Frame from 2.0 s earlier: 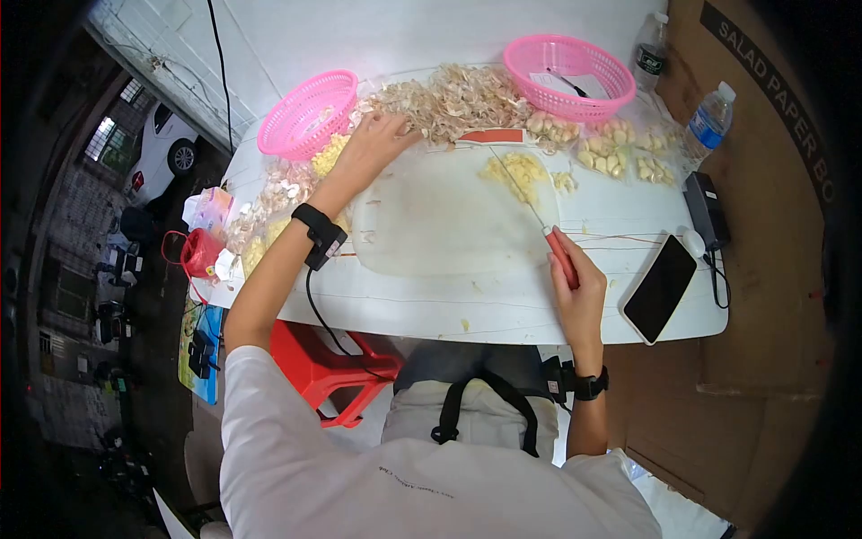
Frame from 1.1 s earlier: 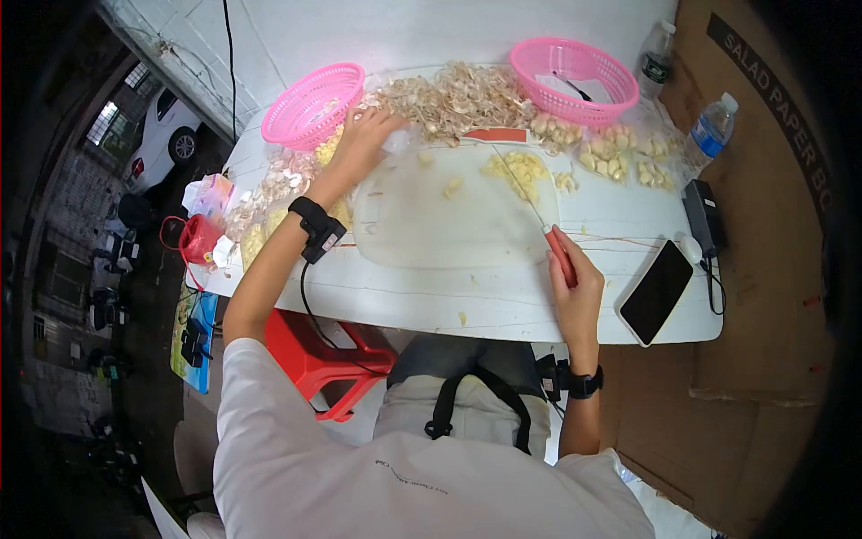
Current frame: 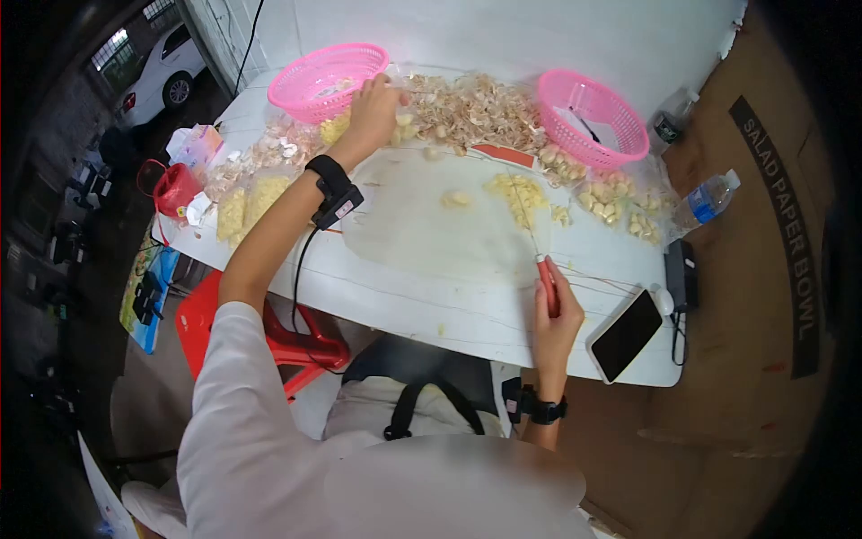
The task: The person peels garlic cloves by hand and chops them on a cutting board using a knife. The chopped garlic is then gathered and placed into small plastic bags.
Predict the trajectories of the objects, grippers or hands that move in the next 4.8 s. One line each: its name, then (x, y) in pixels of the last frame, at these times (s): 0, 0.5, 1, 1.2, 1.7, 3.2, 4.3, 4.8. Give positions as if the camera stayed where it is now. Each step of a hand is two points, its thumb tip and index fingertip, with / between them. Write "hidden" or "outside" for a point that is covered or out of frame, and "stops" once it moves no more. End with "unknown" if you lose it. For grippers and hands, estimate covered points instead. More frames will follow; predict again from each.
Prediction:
knife with orange-red handle: (537, 251) (534, 249) (524, 246) (531, 245) (535, 246) (510, 254) stops
small clear plastic bag of peeled garlic cloves: (401, 119) (384, 108) stops
peeled garlic clove: (461, 199) (461, 199) (461, 199) (461, 199) (461, 199) (449, 198) (443, 187) (443, 184)
plump peeled garlic clove: (459, 150) (459, 150) (459, 150) (459, 150) (439, 145) hidden hidden hidden
left hand: (386, 115)/(405, 104) (429, 131)/(440, 129) (439, 134)/(438, 122) (447, 146)/(440, 139) (436, 166)/(440, 150) (437, 209)/(449, 197) (436, 188)/(443, 175) (435, 193)/(445, 182)
right hand: (539, 284)/(549, 258) (539, 285)/(547, 259) (533, 284)/(543, 259) (535, 283)/(546, 261) (538, 284)/(549, 261) (537, 288)/(551, 261) (622, 314)/(653, 296) (528, 298)/(544, 266)

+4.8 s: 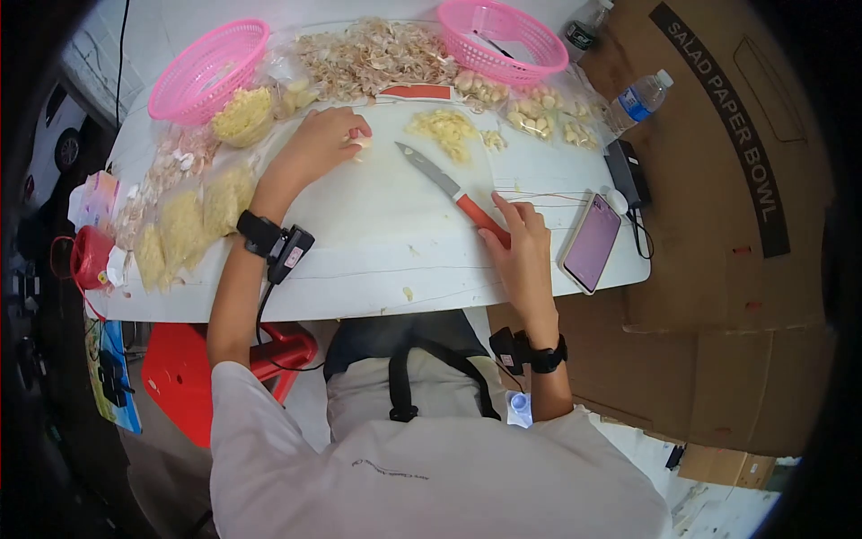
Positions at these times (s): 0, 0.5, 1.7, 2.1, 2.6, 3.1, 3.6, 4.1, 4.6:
knife with orange-red handle: (457, 194) (465, 185) (466, 181) (463, 185) (450, 208) (436, 207) (438, 209) (447, 220) (436, 208)
peeled garlic clove: (361, 140) (389, 158) (407, 179) stops
left hand: (355, 152)/(363, 138) (382, 167)/(393, 155) (404, 182)/(399, 172) (403, 186)/(395, 177) stops
right hand: (487, 234)/(496, 197) (492, 225)/(492, 184) (471, 209)/(473, 180) (471, 216)/(471, 180) (464, 232)/(457, 198) (443, 233)/(436, 192) (451, 238)/(443, 198) (463, 250)/(452, 213) (448, 235)/(440, 196)

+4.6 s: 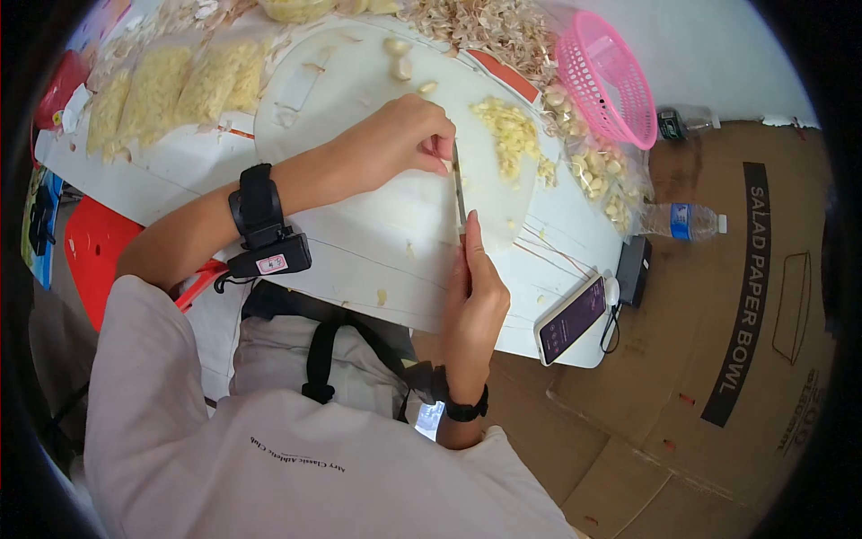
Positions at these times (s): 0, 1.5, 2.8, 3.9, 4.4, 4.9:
knife with orange-red handle: (461, 216) (463, 215) (465, 240) (466, 229) (455, 247) (463, 217)
right hand: (459, 254)/(477, 211) (461, 250)/(480, 212) (462, 274)/(483, 235) (462, 260)/(484, 221) (446, 283)/(471, 242) (460, 251)/(480, 215)

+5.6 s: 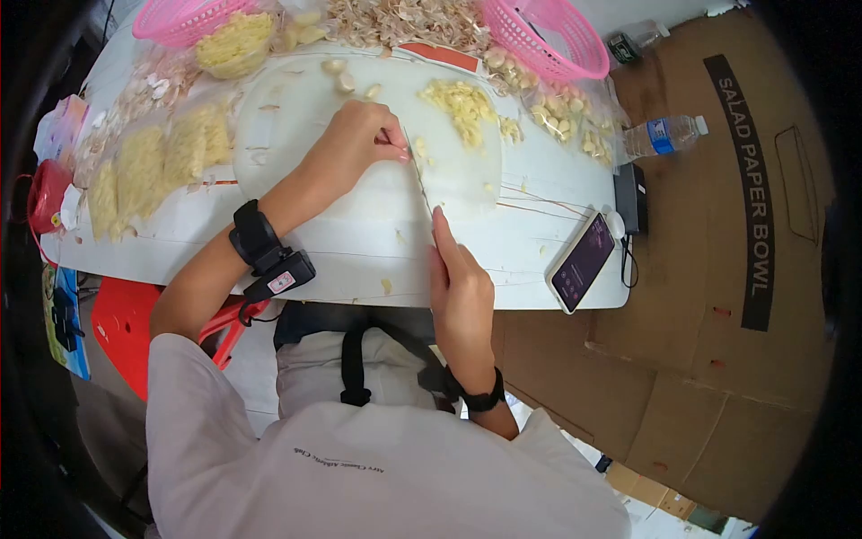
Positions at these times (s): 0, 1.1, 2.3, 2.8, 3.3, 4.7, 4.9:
knife with orange-red handle: (430, 213) (426, 189) (444, 221) stops
right hand: (432, 252)/(441, 207) (423, 237)/(437, 193) (445, 273)/(459, 227) (440, 276)/(451, 229) (434, 268)/(445, 221) (438, 256)/(451, 211) (439, 259)/(451, 215)

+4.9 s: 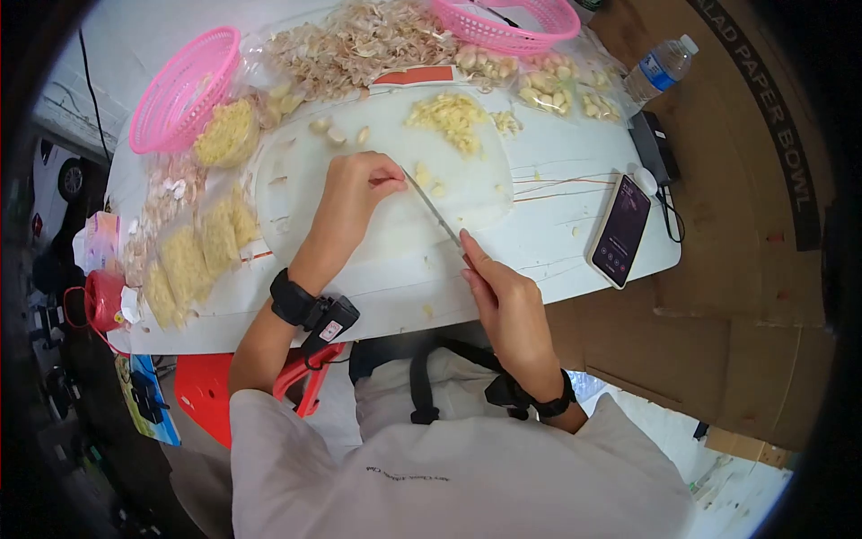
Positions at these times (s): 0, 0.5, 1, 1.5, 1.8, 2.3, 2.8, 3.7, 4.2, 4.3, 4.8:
knife with orange-red handle: (454, 237) (441, 223) (454, 235) (441, 239) (436, 216) (455, 241) (453, 244) (455, 233) (448, 242) (442, 238) (445, 228)
right hand: (464, 275)/(462, 231) (455, 249)/(449, 209) (472, 263)/(465, 225) (457, 266)/(448, 226) (448, 241)/(441, 204) (469, 266)/(464, 230) (470, 271)/(462, 232) (469, 259)/(463, 223) (462, 273)/(455, 230) (457, 269)/(448, 225) (461, 251)/(454, 213)

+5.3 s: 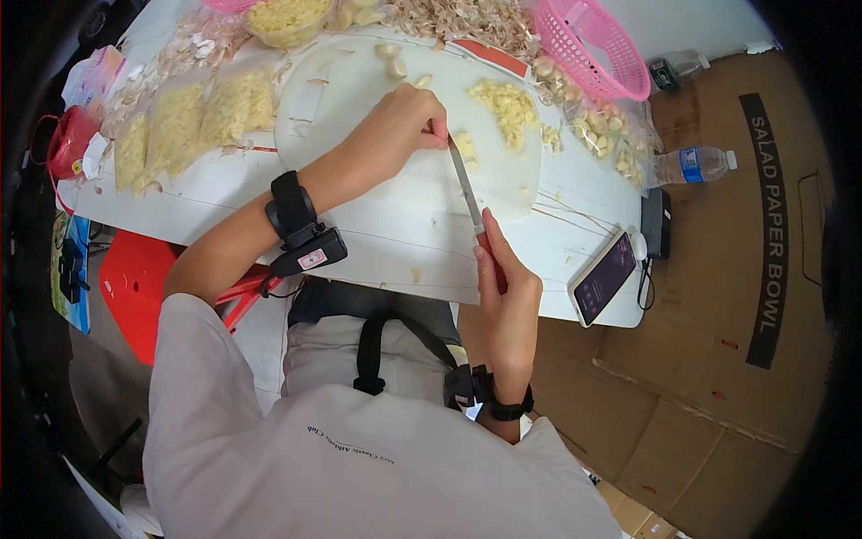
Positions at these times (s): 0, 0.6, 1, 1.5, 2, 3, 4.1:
knife with orange-red handle: (477, 221) (475, 204) (476, 220) (465, 182) (473, 207) (476, 193) (473, 179)
right hand: (478, 251)/(489, 211) (478, 232)/(487, 196) (477, 252)/(488, 213) (469, 210)/(477, 178) (476, 240)/(488, 201) (473, 229)/(488, 189) (471, 214)/(489, 168)

